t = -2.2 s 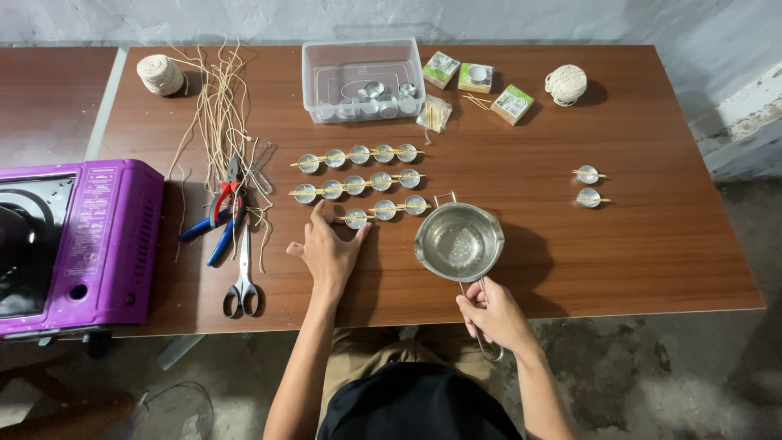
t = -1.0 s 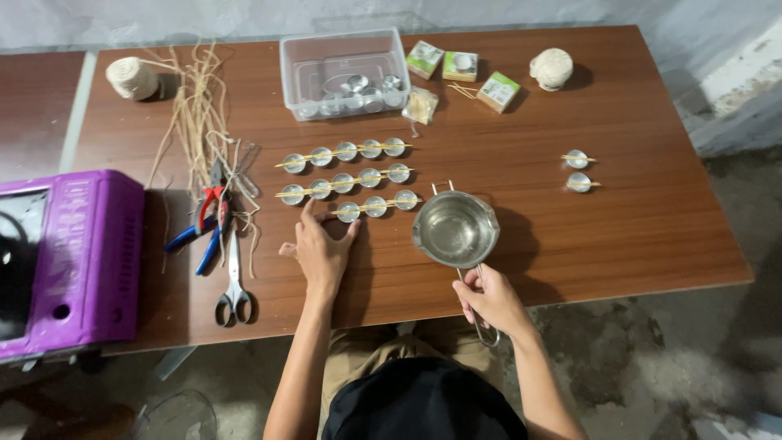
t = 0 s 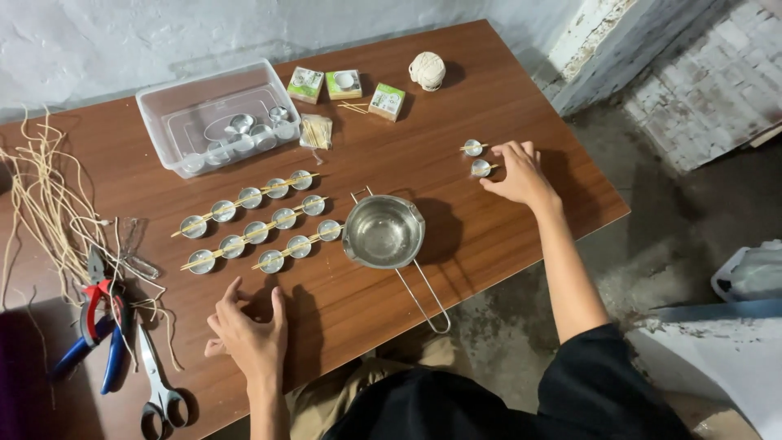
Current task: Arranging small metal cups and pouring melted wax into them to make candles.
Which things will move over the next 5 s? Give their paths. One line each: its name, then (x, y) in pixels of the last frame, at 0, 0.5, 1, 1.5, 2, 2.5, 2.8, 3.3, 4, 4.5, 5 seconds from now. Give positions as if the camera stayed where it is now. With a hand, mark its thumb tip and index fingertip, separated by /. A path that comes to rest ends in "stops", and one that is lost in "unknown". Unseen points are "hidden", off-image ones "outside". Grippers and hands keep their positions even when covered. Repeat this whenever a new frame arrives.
steel pouring pot with wire handle: (384, 232) (384, 232) (384, 232) (384, 232) (384, 232) (384, 232) (379, 239) (378, 258) (361, 280) stops
small metal cup with wick stick: (480, 169) (477, 171) (380, 251) (329, 324) (320, 325) (320, 325) (320, 325) (320, 325) (320, 325) (320, 324) (321, 315)
left hand: (277, 292)/(239, 282) (275, 291)/(239, 281) (292, 312)/(273, 292) (306, 357)/(297, 321) (344, 355)/(298, 284) (339, 349)/(306, 286) (338, 349)/(305, 287) (337, 346)/(304, 285) (334, 348)/(293, 286) (328, 343)/(290, 287) (328, 335)/(289, 282)
right hand: (482, 183)/(494, 155) (472, 185)/(487, 169) (380, 268)/(385, 237) (354, 323)/(330, 310) (344, 313)/(327, 292) (438, 280)/(432, 274) (399, 284)/(390, 284) (400, 304)/(400, 303) (392, 329)/(396, 326) stops

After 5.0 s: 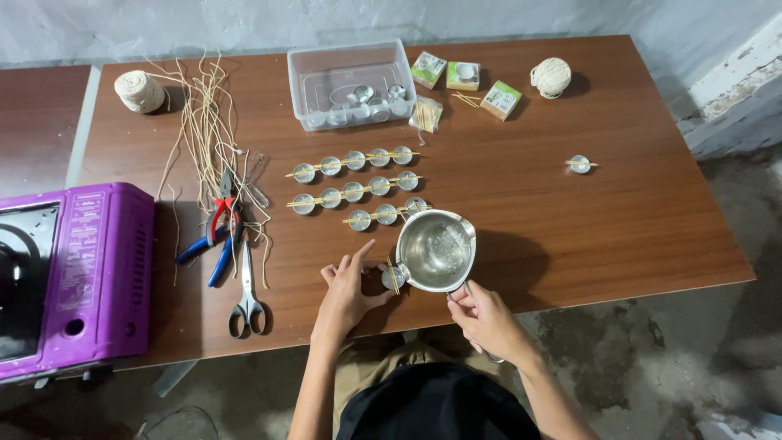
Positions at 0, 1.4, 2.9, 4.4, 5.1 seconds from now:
steel pouring pot with wire handle: (436, 252) (448, 220) (450, 227) (476, 223) (483, 216)
small metal cup with wick stick: (393, 277) (402, 252) (403, 253) (336, 239) (330, 228)
left hand: (393, 299)/(371, 241) (405, 269)/(384, 224) (405, 268)/(384, 224) (347, 251)/(288, 224) (346, 236)/(281, 219)
right hand: (450, 308)/(455, 309) (455, 285)/(459, 293) (456, 284)/(461, 290) (482, 271)/(488, 285) (486, 267)/(493, 282)

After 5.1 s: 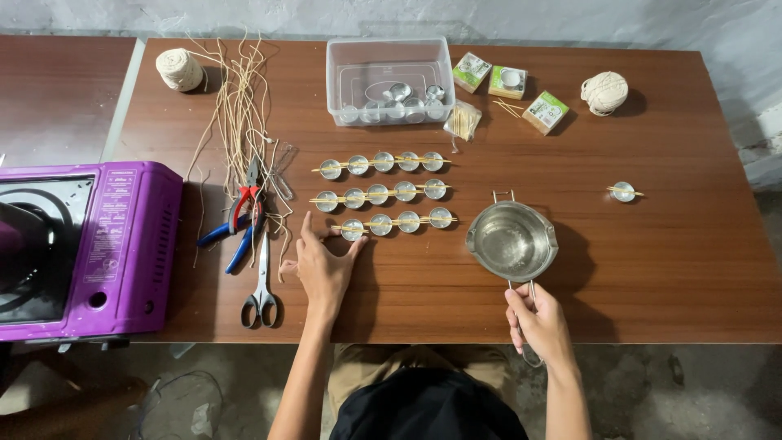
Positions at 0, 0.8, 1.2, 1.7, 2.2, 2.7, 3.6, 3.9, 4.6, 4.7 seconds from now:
small metal cup with wick stick: (623, 192) (623, 192) (623, 192) (623, 192) (626, 191) (599, 201) (417, 280) (414, 286) stops
left hand: (367, 240)/(304, 215) (363, 238)/(311, 212) (364, 242)/(311, 209) (359, 260)/(329, 239) (356, 258)/(339, 254) (356, 259)/(340, 252) (403, 321)/(387, 259) (420, 325)/(404, 256) (418, 320)/(412, 265) (417, 321)/(413, 266)
right hand: (508, 292)/(514, 309) (506, 291)/(513, 308) (507, 291)/(505, 301) (576, 269)/(595, 262) (620, 204)/(628, 187) (590, 218)/(609, 200) (408, 293)/(435, 274) (422, 292)/(457, 284) (511, 296)/(493, 297) (508, 292)/(499, 296)

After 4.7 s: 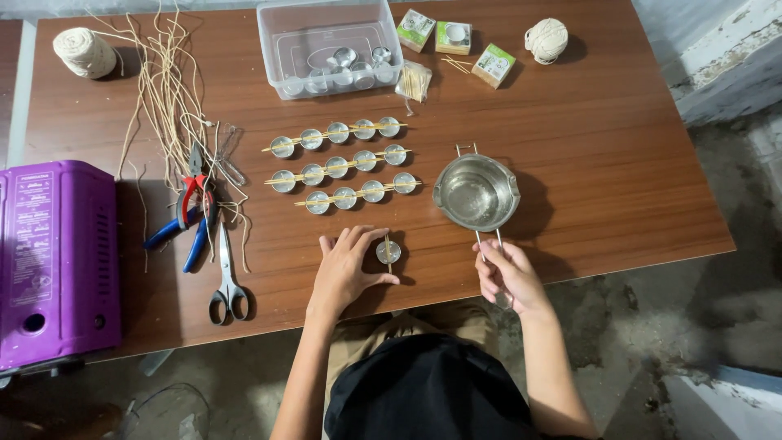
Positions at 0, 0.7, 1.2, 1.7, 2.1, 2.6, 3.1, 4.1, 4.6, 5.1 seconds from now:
steel pouring pot with wire handle: (477, 193) (459, 217) (445, 223) (441, 223) (440, 222) (436, 223) (437, 223) (436, 223) (448, 216) (462, 213)
left hand: (398, 286)/(386, 232) (390, 279)/(377, 232) (389, 271)/(381, 231) (389, 268)/(379, 228) (389, 268)/(380, 227) (389, 266)/(380, 225) (389, 266)/(378, 225) (389, 265)/(378, 224) (387, 271)/(393, 224) (385, 265)/(385, 230)
right hand: (482, 243)/(474, 249) (466, 280)/(468, 280) (454, 287)/(458, 286) (452, 286)/(456, 287) (451, 286)/(454, 288) (450, 287)/(454, 288) (449, 288)/(452, 289) (449, 287)/(454, 287) (462, 279)/(464, 278) (474, 272)/(476, 272)

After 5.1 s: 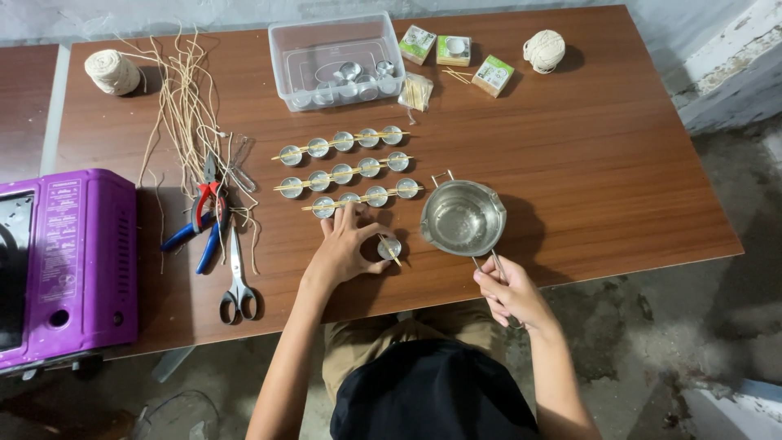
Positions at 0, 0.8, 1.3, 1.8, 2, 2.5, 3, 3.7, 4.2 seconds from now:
steel pouring pot with wire handle: (463, 219) (465, 215) (476, 213) (485, 212) stops
small metal cup with wick stick: (389, 248) (337, 257) (307, 237) (300, 220) (300, 219) stops
left hand: (389, 269)/(389, 235) (344, 277)/(328, 249) (317, 253)/(295, 232) (313, 235)/(288, 218) (312, 233)/(289, 215) (313, 228)/(292, 209) (300, 229)/(282, 209) (282, 220)/(279, 214) (285, 219)/(284, 213)
right hand: (476, 276)/(478, 276) (479, 272)/(481, 272) (488, 270)/(489, 269) stops

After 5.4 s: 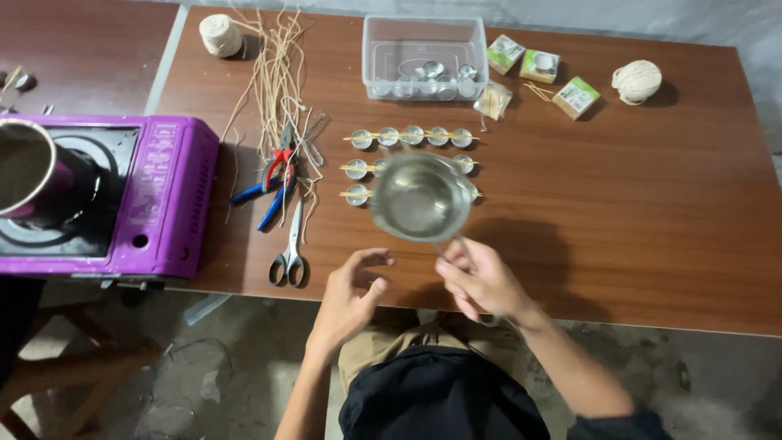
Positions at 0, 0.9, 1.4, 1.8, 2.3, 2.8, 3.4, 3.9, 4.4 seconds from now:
steel pouring pot with wire handle: (422, 198) outside outside outside outside outside (1, 159) outside outside
left hand: (389, 278)/(387, 250) (67, 193)/(63, 179) (61, 197)/(59, 181) (62, 204)/(77, 203) (50, 217)/(75, 214) (63, 244)/(40, 246) (107, 241)/(48, 236) (102, 249)/(63, 238) (92, 243)/(61, 232)
right hand: (439, 266)/(442, 268) (16, 195)/(56, 213) (19, 208)/(43, 226) (34, 215)/(62, 229) (41, 223)/(57, 228) (25, 213)/(40, 224) (14, 223)/(30, 225) outside/(8, 231) outside/(2, 231)

